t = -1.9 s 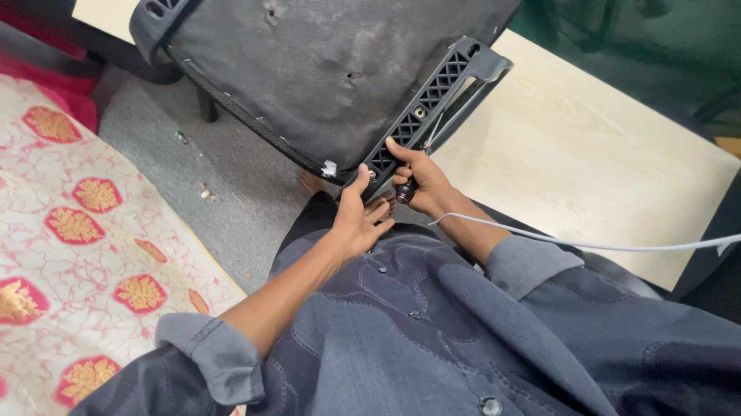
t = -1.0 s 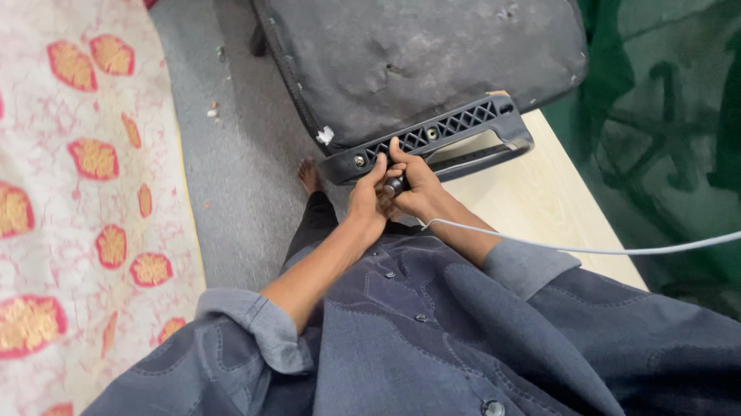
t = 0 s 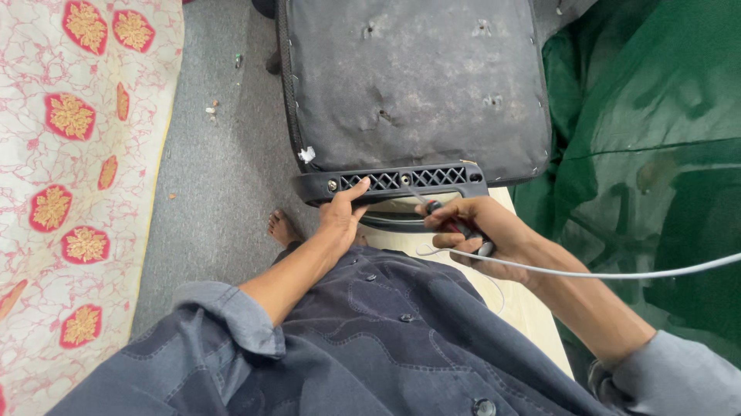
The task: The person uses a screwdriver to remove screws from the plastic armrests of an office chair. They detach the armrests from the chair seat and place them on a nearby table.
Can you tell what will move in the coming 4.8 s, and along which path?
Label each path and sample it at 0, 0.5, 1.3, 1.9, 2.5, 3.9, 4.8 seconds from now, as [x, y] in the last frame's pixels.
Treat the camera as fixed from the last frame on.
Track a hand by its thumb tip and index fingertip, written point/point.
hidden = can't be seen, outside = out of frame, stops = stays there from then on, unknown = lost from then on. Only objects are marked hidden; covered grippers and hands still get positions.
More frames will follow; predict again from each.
red and black screwdriver: [452, 224] [408, 181] [379, 172] [367, 161] [372, 168] [369, 171] [367, 173]
black plastic lattice armrest: [396, 185] [397, 194] [397, 198] stops
right hand: [441, 210]/[429, 214] [410, 193]/[405, 171] [382, 181]/[379, 163] [352, 177]/[355, 159] [357, 178]/[365, 152] [359, 175]/[353, 156] [362, 187]/[354, 167]

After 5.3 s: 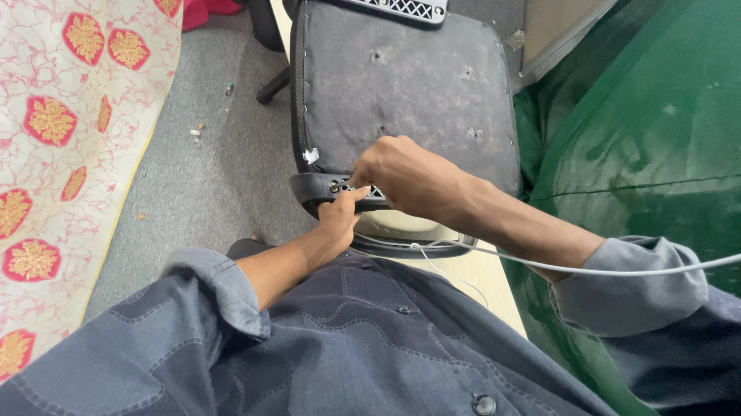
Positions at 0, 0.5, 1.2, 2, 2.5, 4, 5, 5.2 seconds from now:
red and black screwdriver: [357, 177] [354, 177] [364, 169] [361, 176] [357, 179] [359, 174] [354, 175] [369, 152]
right hand: [373, 182]/[348, 182] [361, 180]/[372, 184] [349, 181]/[340, 149] [359, 191]/[344, 164] [373, 182]/[369, 177] [362, 171]/[350, 175] [364, 179]/[362, 176] [360, 163]/[361, 141]

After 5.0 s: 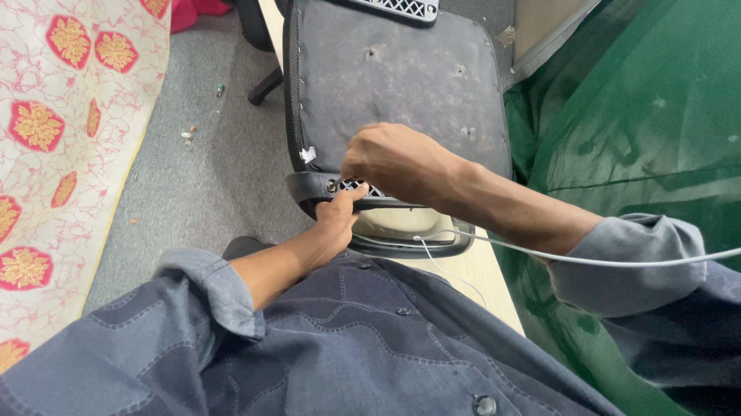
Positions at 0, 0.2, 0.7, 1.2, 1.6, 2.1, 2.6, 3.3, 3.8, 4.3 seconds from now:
red and black screwdriver: [351, 176] [366, 153] [350, 179] [363, 157] [346, 177] [362, 157] [359, 165] [348, 177] [357, 166] [358, 152]
right hand: [360, 179]/[359, 176] [357, 163]/[358, 142] [365, 175]/[352, 182] [358, 162]/[354, 153] [359, 173]/[361, 178] [356, 171]/[349, 160] [358, 180]/[352, 155] [353, 170]/[361, 177] [361, 172]/[347, 163] [350, 172]/[353, 148]

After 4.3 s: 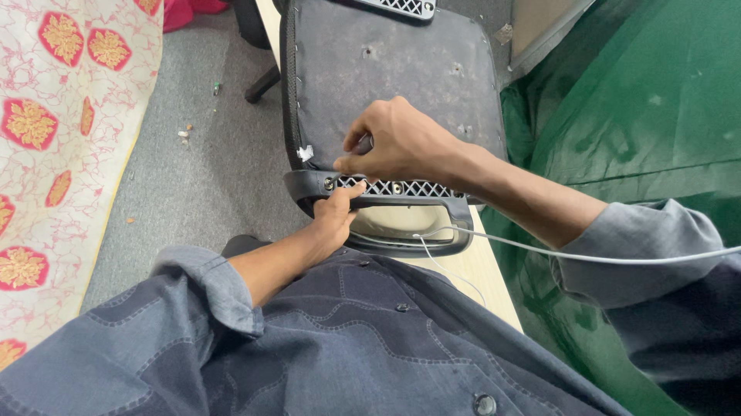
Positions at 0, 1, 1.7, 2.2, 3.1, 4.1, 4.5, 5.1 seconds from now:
red and black screwdriver: [359, 149] [350, 163] [350, 167] [354, 152] [363, 167] [379, 155] [447, 200] [382, 218]
right hand: [351, 169]/[354, 145] [350, 167]/[356, 169] [356, 172]/[339, 160] [356, 155]/[348, 149] [370, 175]/[381, 166] [402, 165]/[395, 154] [419, 190]/[428, 212] [399, 183]/[372, 195]

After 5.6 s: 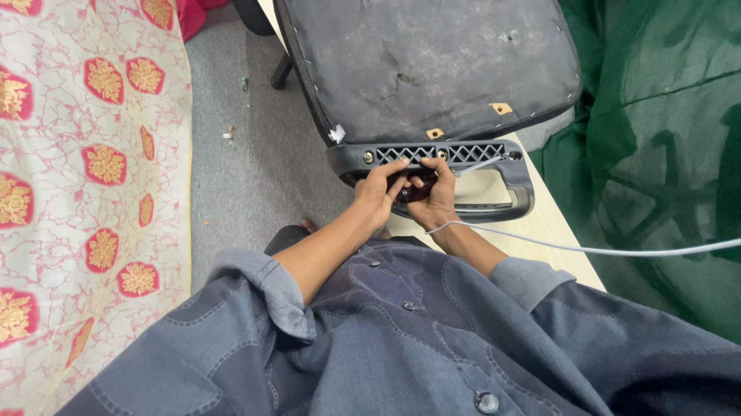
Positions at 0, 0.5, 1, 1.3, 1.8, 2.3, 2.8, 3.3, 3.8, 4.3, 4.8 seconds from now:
red and black screwdriver: [431, 183] [428, 173] [404, 172] [404, 171] [393, 161] [398, 165] [394, 173] [415, 158] [408, 163] [397, 159] [395, 162]
black plastic lattice armrest: [432, 157] [436, 150] [432, 139] [432, 138] [425, 129] [427, 132] [430, 138] [437, 127] [422, 121] stops
black office chair seat: [426, 58] [426, 58] [377, 42] [372, 35] [365, 34] [372, 40] [371, 45] [374, 45] [366, 33] [367, 29] [375, 20]
left hand: [404, 162]/[398, 167] [327, 133]/[329, 157] [352, 110]/[353, 115] [349, 108]/[352, 111] [345, 108]/[350, 112] [343, 122]/[346, 124] [343, 124]/[345, 126] [354, 121]/[358, 123] [335, 118]/[339, 121] [338, 119]/[342, 123] [355, 142]/[355, 145]
right hand: [427, 158]/[424, 171] [436, 149]/[431, 157] [423, 137]/[414, 151] [411, 138]/[403, 158] [395, 136]/[385, 154] [393, 141]/[382, 163] [397, 148]/[380, 166] [413, 137]/[400, 156] [391, 130]/[391, 156] [390, 130]/[386, 144] [389, 128]/[389, 148]

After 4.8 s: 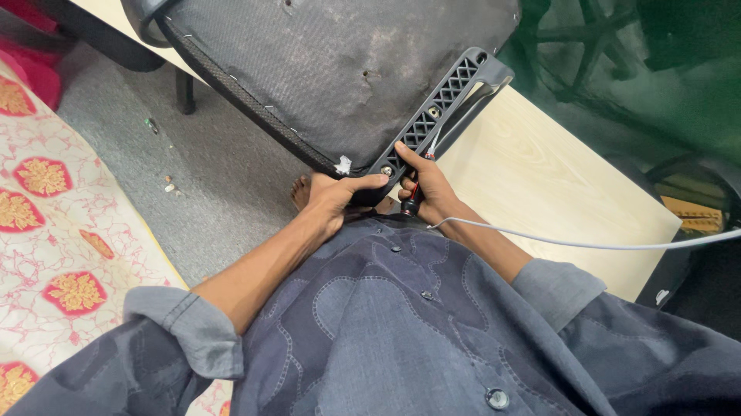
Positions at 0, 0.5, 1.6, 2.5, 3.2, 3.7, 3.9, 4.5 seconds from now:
red and black screwdriver: [421, 173] [417, 176] [416, 175] [372, 189] [400, 212] [400, 210] [397, 210] [411, 200]
left hand: [382, 180]/[373, 176] [374, 180]/[366, 181] [420, 207]/[405, 192] [352, 231]/[346, 198] [399, 247]/[383, 212] [400, 243]/[383, 208] [398, 240]/[380, 210] [408, 208]/[419, 188]
right hand: [399, 144]/[407, 161] [395, 145]/[405, 161] [395, 138]/[406, 155] [398, 143]/[397, 154] stops

